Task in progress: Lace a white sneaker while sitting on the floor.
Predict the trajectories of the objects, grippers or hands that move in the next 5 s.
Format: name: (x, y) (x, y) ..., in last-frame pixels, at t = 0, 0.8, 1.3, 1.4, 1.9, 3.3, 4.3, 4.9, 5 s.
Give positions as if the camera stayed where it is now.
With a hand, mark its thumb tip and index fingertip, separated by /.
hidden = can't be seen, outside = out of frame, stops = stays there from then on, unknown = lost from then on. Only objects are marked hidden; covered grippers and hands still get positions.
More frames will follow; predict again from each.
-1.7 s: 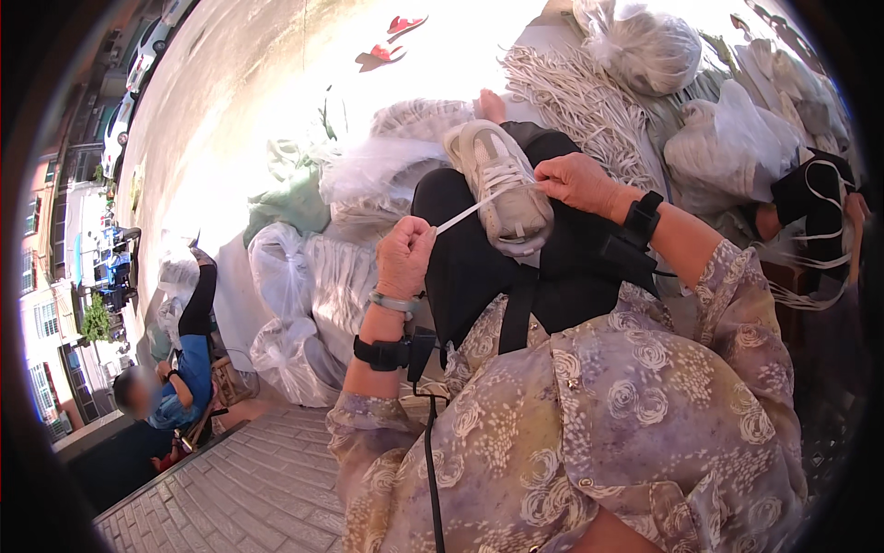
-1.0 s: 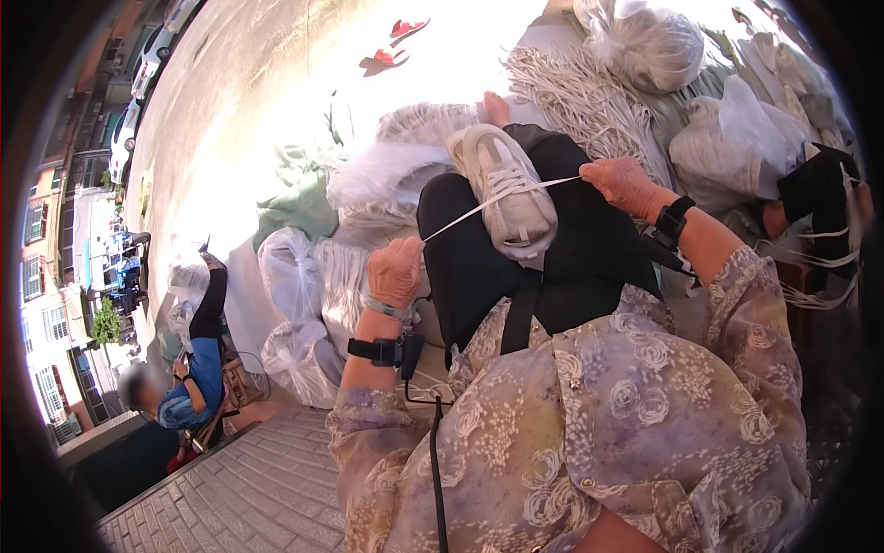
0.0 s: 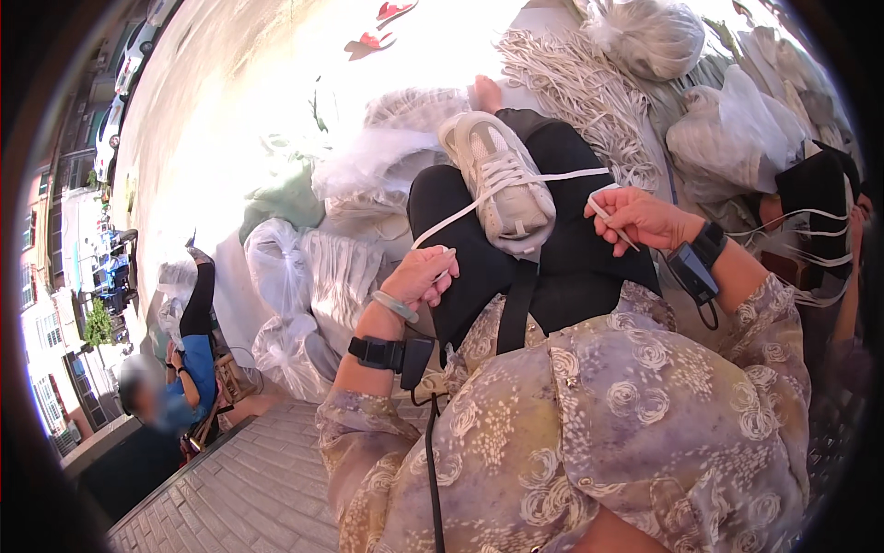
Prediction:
white sneaker: (501, 182) (502, 182) (501, 175) (502, 175) (501, 180) (492, 181) (490, 173) (491, 168) (495, 165)
white shoelace: (504, 180) (503, 174) (503, 170) (504, 169) (501, 171) (488, 172) (487, 168) (486, 162) (492, 159)
left hand: (448, 252)/(448, 272) (475, 196)/(476, 205) (520, 211)/(515, 208) (521, 212)/(516, 208) (480, 184)/(484, 189) (471, 183)/(467, 187) (501, 215)/(481, 196) (480, 202)/(479, 186) (483, 201)/(482, 185)
right hand: (603, 213)/(597, 214) (542, 152)/(542, 161) (539, 162)/(542, 166) (537, 160)/(540, 163) (529, 169)/(534, 167) (518, 192)/(503, 184) (505, 189)/(499, 187) (493, 192)/(492, 187) (505, 193)/(503, 187)

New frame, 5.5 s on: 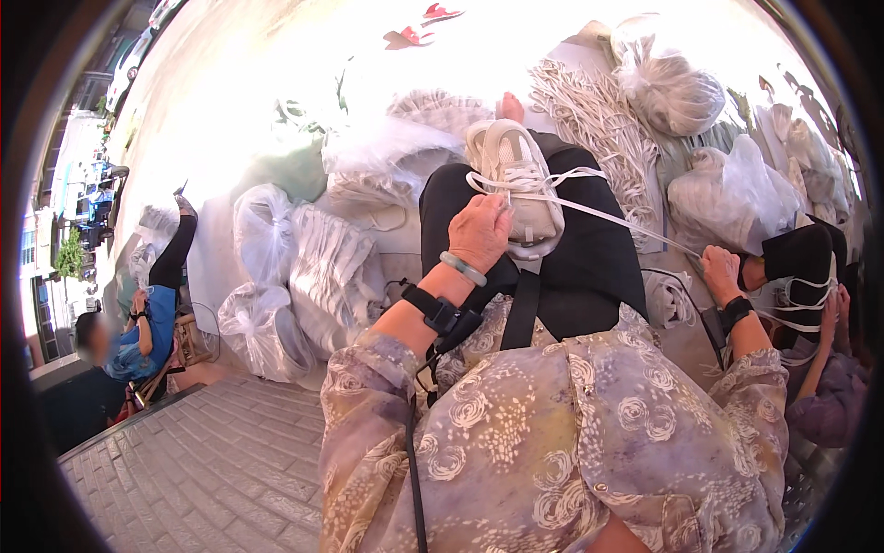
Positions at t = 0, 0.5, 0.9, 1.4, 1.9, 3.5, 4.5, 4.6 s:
left hand: (506, 217)/(498, 196) (477, 191)/(472, 184) (490, 174)/(499, 180) (489, 199)/(492, 188) (487, 198)/(487, 193) (525, 191)/(521, 189) (530, 198)/(522, 197) (523, 200)/(514, 199)
right hand: (704, 260)/(706, 258) (595, 210)/(591, 197) (566, 217)/(565, 208) (656, 241)/(656, 235) (554, 183)/(563, 204) (582, 220)/(584, 189) (549, 206)/(537, 187) (549, 206)/(538, 186)

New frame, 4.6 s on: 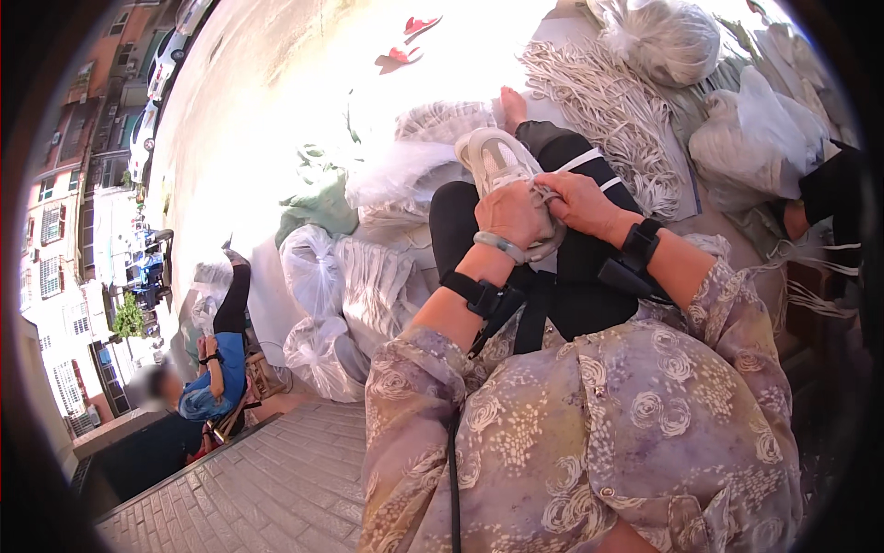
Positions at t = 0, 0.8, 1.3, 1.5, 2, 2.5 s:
white shoelace: (512, 176) (516, 180) (517, 185) (520, 186) stops
left hand: (526, 201)/(519, 201) (412, 266)/(405, 266) (516, 225)/(497, 208) (519, 225)/(499, 210) (513, 216)/(501, 214) (493, 219)/(489, 219)
right hand: (553, 200)/(538, 183) (548, 197)/(561, 192) (541, 174)/(552, 191) (542, 187)/(552, 194) (549, 167)/(551, 174) (549, 180)/(549, 183)

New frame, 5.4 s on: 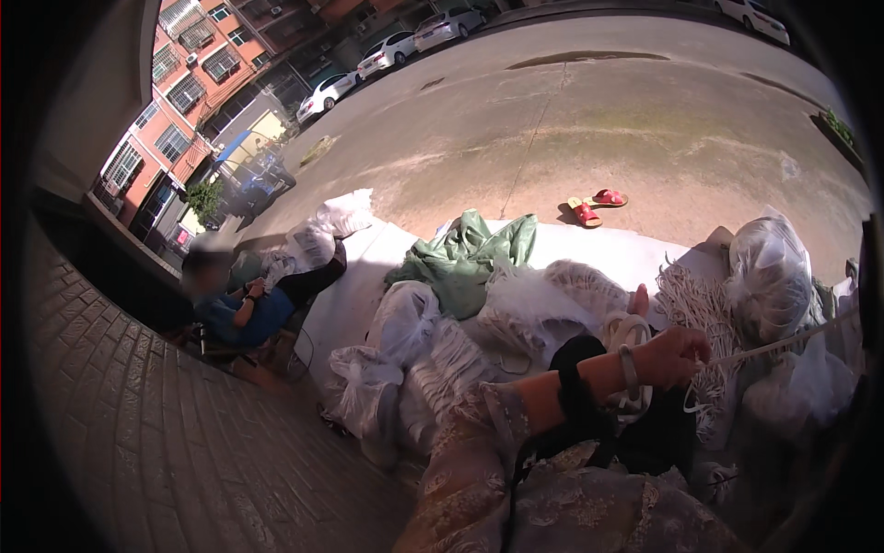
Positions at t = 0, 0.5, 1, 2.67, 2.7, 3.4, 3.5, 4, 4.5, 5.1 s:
white shoelace: (718, 362) (609, 369) (612, 374) (631, 369) stops
left hand: (693, 371)/(702, 364) (450, 226)/(450, 218) (356, 268)/(355, 266) (611, 386)/(613, 379) (612, 386)/(614, 379) (614, 387)/(618, 381) (615, 386)/(616, 380) (617, 384)/(620, 379) (609, 380)/(609, 375) (614, 377)/(618, 368)

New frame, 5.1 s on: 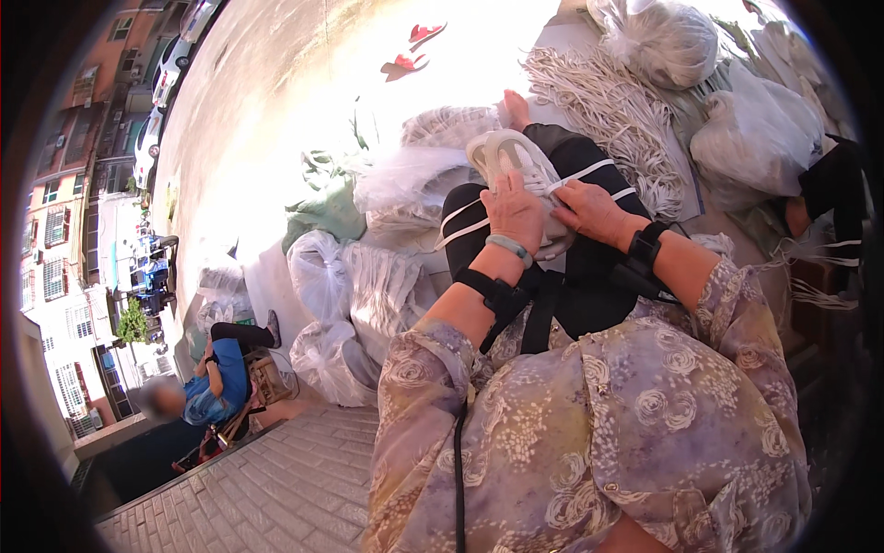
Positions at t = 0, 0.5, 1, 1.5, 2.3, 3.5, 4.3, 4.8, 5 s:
left hand: (525, 207)/(524, 194) (526, 215)/(526, 205) (526, 207)/(528, 203) (531, 215)/(532, 199) (509, 221)/(508, 211) (512, 207)/(511, 196) (521, 221)/(512, 208) (528, 222)/(531, 208) (528, 222)/(531, 208)
right hand: (555, 214)/(561, 202) (555, 214)/(562, 200) (554, 205)/(554, 197) (545, 199)/(541, 195) (635, 201)/(635, 195) (564, 201)/(574, 197) (596, 174)/(591, 166) (555, 208)/(558, 207) (557, 209)/(560, 206)

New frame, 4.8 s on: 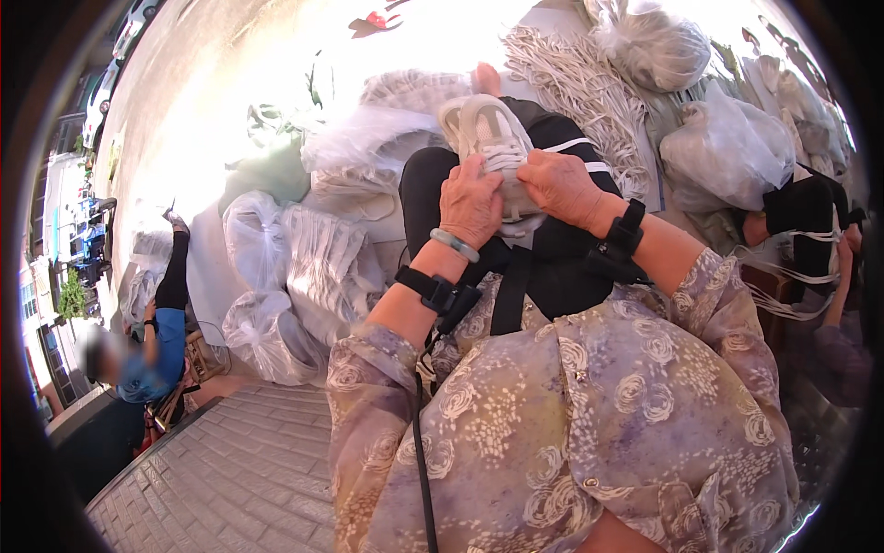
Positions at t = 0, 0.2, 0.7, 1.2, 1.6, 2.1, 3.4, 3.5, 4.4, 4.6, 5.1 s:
left hand: (496, 195)/(501, 181) (496, 194)/(500, 181) (497, 190)/(499, 180) (495, 192)/(497, 184) (497, 193)/(495, 187) (497, 193)/(497, 181) (498, 187)/(500, 175) (497, 186)/(500, 175) (502, 196)/(505, 182) (499, 183)/(499, 172) (509, 172)/(506, 165)
right hand: (528, 183)/(531, 183) (529, 185)/(533, 182) (530, 179)/(535, 178) (528, 182)/(532, 180) (521, 176)/(529, 174) (526, 178)/(528, 175) (523, 180)/(517, 171) (524, 181)/(520, 173) (527, 196)/(532, 182) (526, 185)/(529, 173) (543, 181)/(539, 168)

